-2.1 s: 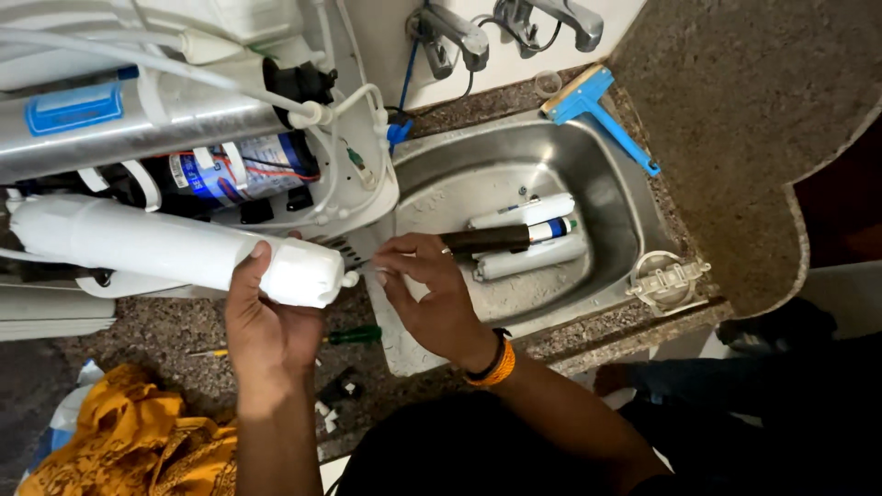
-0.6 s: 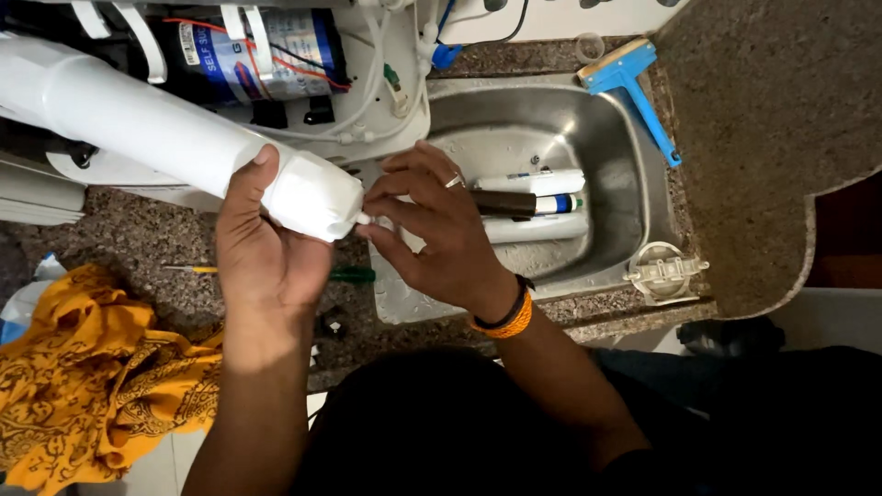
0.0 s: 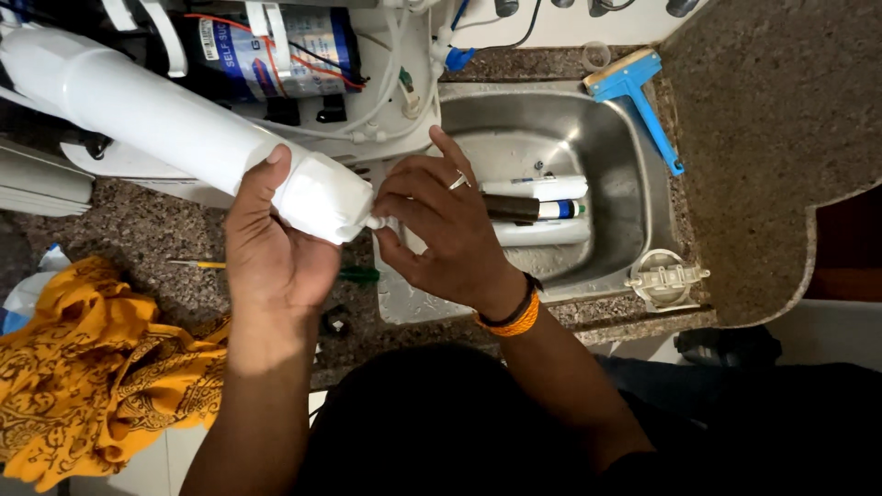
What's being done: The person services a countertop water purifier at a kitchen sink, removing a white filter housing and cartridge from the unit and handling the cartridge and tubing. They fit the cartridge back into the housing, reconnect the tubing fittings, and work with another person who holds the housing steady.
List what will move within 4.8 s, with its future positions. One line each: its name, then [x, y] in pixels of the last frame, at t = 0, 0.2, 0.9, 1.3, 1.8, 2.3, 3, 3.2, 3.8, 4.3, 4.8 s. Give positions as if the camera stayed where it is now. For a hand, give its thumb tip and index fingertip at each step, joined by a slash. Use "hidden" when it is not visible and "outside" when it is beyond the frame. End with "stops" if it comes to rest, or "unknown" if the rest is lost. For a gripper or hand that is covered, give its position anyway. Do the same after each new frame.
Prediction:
right hand: [385, 227]/[379, 212] [386, 232]/[379, 213] [459, 194]/[450, 169] [418, 217]/[442, 151] [413, 225]/[430, 153] [434, 217]/[439, 153] [449, 199]/[458, 156] [446, 200]/[452, 160] [444, 201]/[448, 165] [450, 199]/[453, 164] [447, 200]/[448, 169]

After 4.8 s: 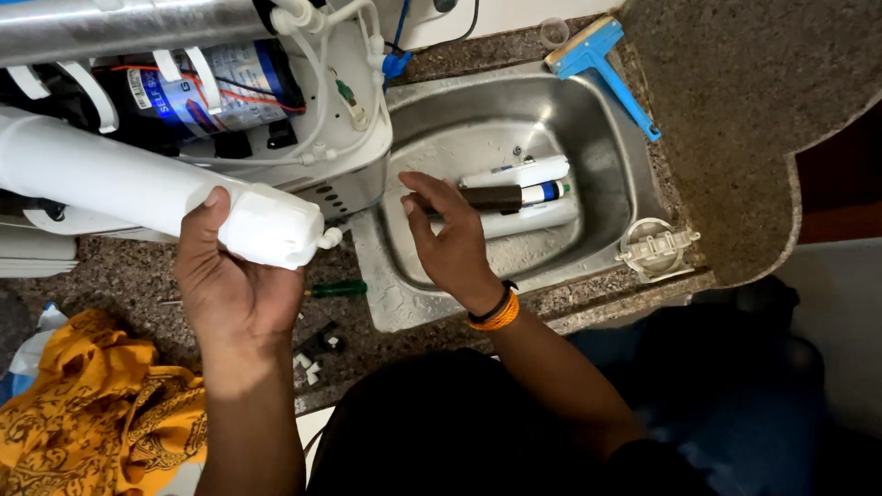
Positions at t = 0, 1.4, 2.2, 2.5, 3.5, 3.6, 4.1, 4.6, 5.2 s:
white cylindrical filter housing: [135, 185] [124, 194] [116, 189] [142, 190] [188, 190] [190, 190] [185, 188] [181, 184] [180, 180]
thin white water tube: hidden [304, 170] [350, 155] [353, 166] hidden hidden hidden [364, 209] [368, 203]
left hand: [214, 199]/[211, 182] [219, 200]/[224, 188] [192, 201]/[212, 182] [194, 204]/[218, 184] [212, 198]/[236, 182] [217, 204]/[238, 179] [228, 199]/[232, 185] [233, 195]/[238, 182] [229, 191]/[241, 163]
right hand: [407, 206]/[402, 176] [383, 207]/[379, 169] [372, 148]/[351, 128] [381, 175]/[353, 150] [329, 253]/[336, 230] [331, 249]/[339, 224] [336, 246]/[342, 229] [376, 216]/[376, 197] [406, 211]/[407, 182]

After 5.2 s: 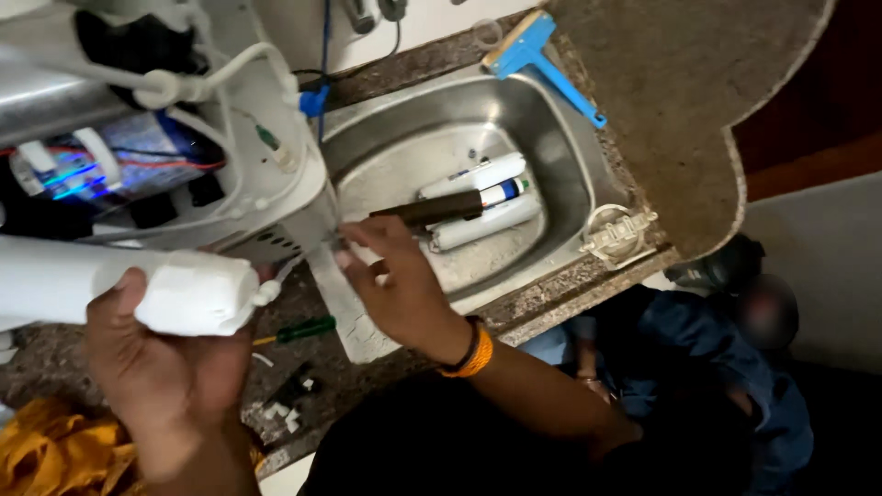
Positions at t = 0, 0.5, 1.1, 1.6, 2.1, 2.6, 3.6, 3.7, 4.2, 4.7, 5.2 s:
white cylindrical filter housing: [76, 280] [85, 289] [78, 294] [55, 302] [55, 307] [73, 301] [44, 302] [47, 300] [47, 320] [42, 330] [51, 325]
thin white water tube: [292, 265] [330, 268] [320, 301] stops
curved white water tube: [197, 124] [197, 124] [197, 124] [197, 124] [248, 251] [261, 293] [272, 321] [273, 319] [272, 274] [274, 263] [274, 266]
left hand: [134, 281]/[149, 242] [122, 290]/[155, 258] [133, 294]/[163, 260] [112, 312]/[166, 275] [177, 331]/[178, 283] [178, 312]/[181, 270] [211, 343]/[202, 265] [212, 354]/[217, 269] [229, 362]/[226, 287] [237, 339]/[208, 307] [238, 333]/[203, 302]
right hand: [343, 257]/[340, 225] [353, 273]/[343, 239] [352, 266]/[348, 236] [266, 194]/[247, 131] [285, 251]/[241, 244] [271, 325]/[240, 291] [269, 331]/[259, 302] [273, 334]/[258, 303] [296, 270]/[253, 258] [290, 268]/[252, 254] [295, 268]/[257, 251]

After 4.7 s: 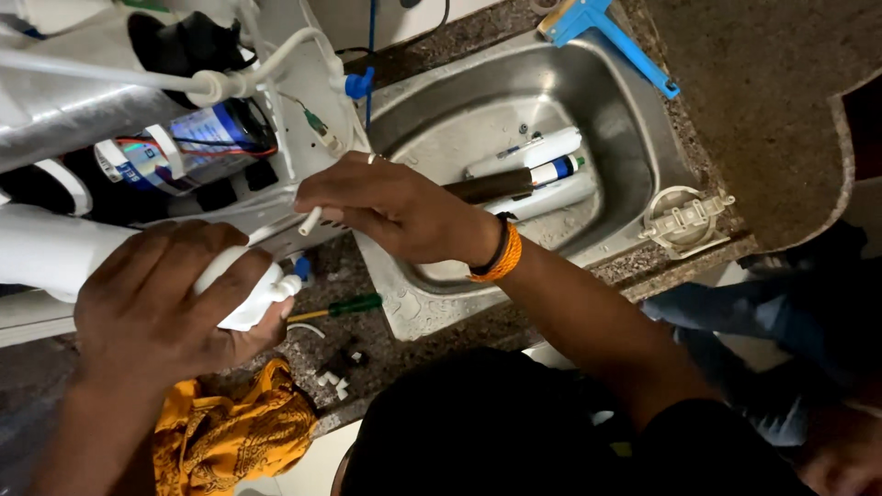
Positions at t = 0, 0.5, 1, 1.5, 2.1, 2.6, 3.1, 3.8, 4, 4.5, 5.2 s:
white cylindrical filter housing: [117, 262] [124, 258] [118, 260] [110, 254] [92, 257] [88, 262] [87, 257] [80, 262] [86, 259] [140, 259] [121, 250]
curved white water tube: [316, 214] [316, 217] [322, 218] [324, 214] [331, 222] [337, 211] [347, 203] [349, 214] [351, 214] [349, 219] [350, 222]
left hand: [283, 285]/[257, 253] [284, 280]/[253, 248] [284, 285]/[251, 245] [280, 280]/[239, 243] [272, 283]/[243, 248] [282, 290]/[248, 244] [281, 281]/[250, 238] stops
right hand: [332, 221]/[296, 204] [337, 222]/[302, 202] [332, 227]/[304, 208] [338, 222]/[313, 207] [340, 228]/[317, 207] [343, 221]/[319, 199] [350, 215]/[325, 197] [352, 225]/[322, 202] [352, 224]/[325, 200] [356, 231]/[326, 204] [356, 234]/[329, 206]

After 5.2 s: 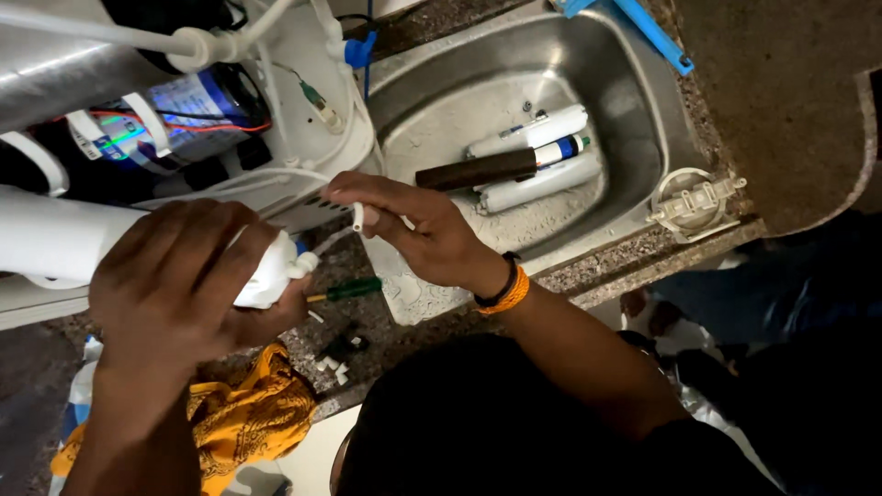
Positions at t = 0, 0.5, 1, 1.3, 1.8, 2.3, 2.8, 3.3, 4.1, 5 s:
white cylindrical filter housing: [121, 245] [125, 249] [123, 247] [125, 248] [129, 251] [129, 252] [130, 252] [130, 248] [92, 259] [67, 261]
curved white water tube: [358, 211] [361, 216] [361, 216] [361, 221] [363, 223] [361, 226] [358, 227] [352, 233] stops
left hand: [296, 263]/[260, 231] [295, 264]/[261, 233] [294, 264]/[263, 233] [293, 266]/[261, 236] [289, 267]/[261, 235] [295, 268]/[263, 236] [301, 265]/[265, 233] [300, 261]/[267, 230] [308, 277]/[269, 235] [301, 279]/[254, 240]
right hand: [366, 224]/[337, 195] [370, 232]/[341, 201] [369, 234]/[341, 201] [371, 233]/[342, 207] [372, 234]/[343, 206] [369, 236]/[341, 208] [366, 237]/[337, 207] [361, 245]/[334, 217] [359, 236]/[330, 214] [357, 245]/[334, 216]

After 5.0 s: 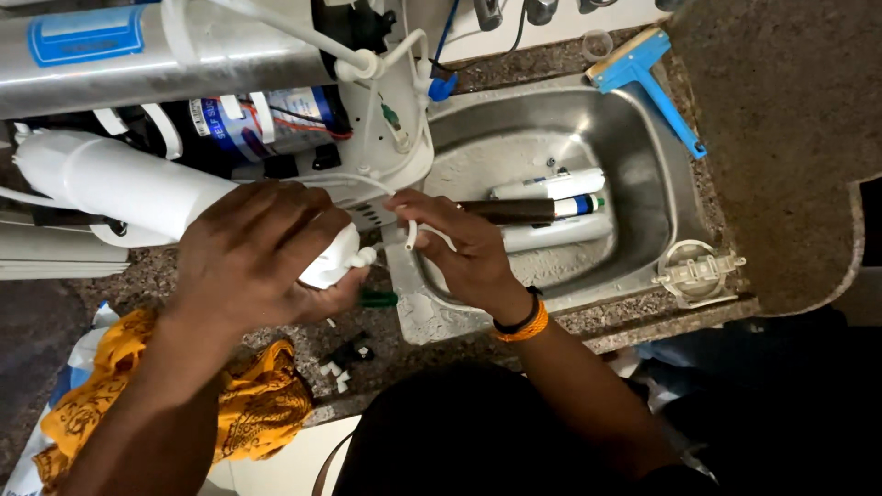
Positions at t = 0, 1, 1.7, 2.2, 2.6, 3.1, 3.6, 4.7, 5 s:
white cylindrical filter housing: [179, 204] [192, 200] [197, 202] [184, 213] [194, 217] [205, 218] [222, 221] [230, 219] [225, 215]
curved white water tube: [412, 227] [410, 234] [423, 232] [409, 245] [402, 254] [403, 250] [397, 252] [390, 234] [390, 232]
left hand: [363, 263]/[333, 219] [361, 256]/[333, 218] [367, 251]/[344, 199] [368, 276]/[345, 224] [363, 271]/[333, 229] [363, 275]/[338, 231] [364, 271]/[343, 233] [363, 270]/[353, 229] [361, 265]/[348, 225]
right hand: [415, 243]/[401, 213] [411, 249]/[398, 218] [425, 240]/[404, 211] [414, 258]/[403, 227] [405, 267]/[393, 242] [409, 261]/[400, 234] [406, 259]/[398, 236] [401, 245]/[387, 215] [396, 248]/[386, 222]

